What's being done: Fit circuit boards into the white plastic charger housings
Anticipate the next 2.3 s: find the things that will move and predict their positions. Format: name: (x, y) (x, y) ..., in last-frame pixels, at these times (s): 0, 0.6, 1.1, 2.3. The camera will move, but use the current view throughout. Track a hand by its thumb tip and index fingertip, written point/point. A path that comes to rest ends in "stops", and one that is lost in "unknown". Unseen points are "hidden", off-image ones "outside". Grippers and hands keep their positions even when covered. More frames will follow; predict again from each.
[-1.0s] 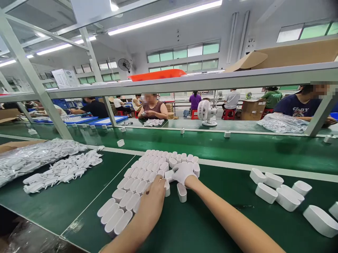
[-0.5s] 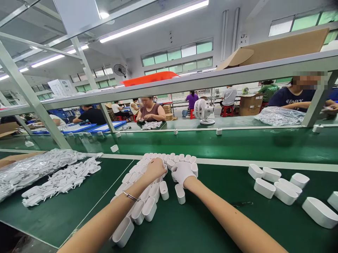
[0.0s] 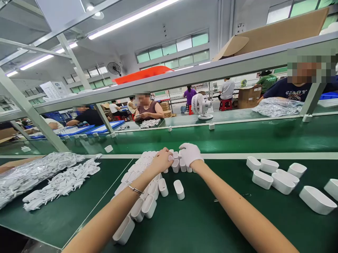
left hand: (173, 160)/(171, 157) (176, 165)/(167, 169) (178, 153)/(176, 152) (173, 173)/(174, 156)

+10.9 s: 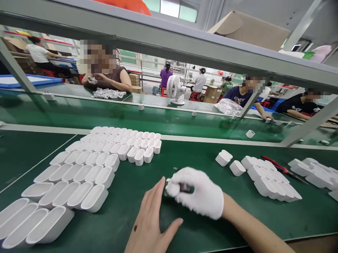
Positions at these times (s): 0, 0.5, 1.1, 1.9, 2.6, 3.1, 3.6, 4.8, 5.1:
green circuit board with white pad: (172, 188) (180, 180) (170, 201) (169, 207) (171, 202) (167, 207) (169, 209) (173, 203) (174, 202)
left hand: (173, 208)/(165, 179) (167, 213)/(165, 196) (163, 214)/(163, 195) (163, 214)/(163, 195) (160, 212)/(159, 191) (163, 210)/(162, 195) (164, 213)/(163, 196) unknown
right hand: (180, 193)/(173, 194) (182, 190)/(180, 174) (176, 203)/(171, 206) (174, 212)/(167, 194) (178, 204)/(174, 209) (176, 204)/(168, 205) (177, 211)/(170, 214) unknown

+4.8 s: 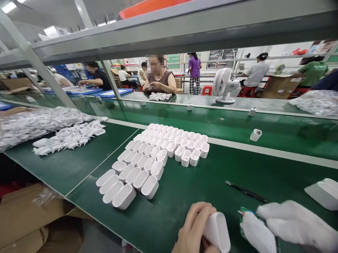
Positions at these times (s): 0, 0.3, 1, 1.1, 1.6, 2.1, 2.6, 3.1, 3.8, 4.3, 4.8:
white plastic charger housing: (214, 228) (213, 227) (211, 228) (211, 228) (212, 227) (215, 230) (225, 237) (220, 228) stops
green circuit board with white pad: (239, 239) (241, 238) (227, 236) (228, 236) (228, 236) (224, 234) (227, 240) (220, 229) stops
black tweezers: (247, 193) (247, 193) (247, 193) (247, 193) (247, 193) (247, 193) (247, 193) (246, 208) (243, 216) (241, 215) (243, 218)

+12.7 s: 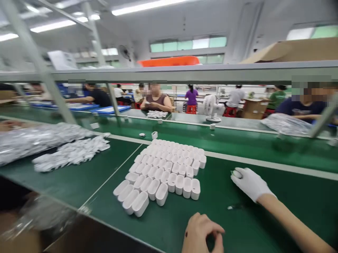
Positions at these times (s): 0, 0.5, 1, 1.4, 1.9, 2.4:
green circuit board with white pad: (234, 174) (233, 175) (232, 177) (234, 178) (226, 187) (217, 190)
green circuit board with white pad: (142, 135) (142, 135) (135, 132) (155, 155) (174, 184) (192, 209)
white plastic charger housing: (195, 188) (195, 188) (195, 188) (195, 188) (195, 188) (221, 224)

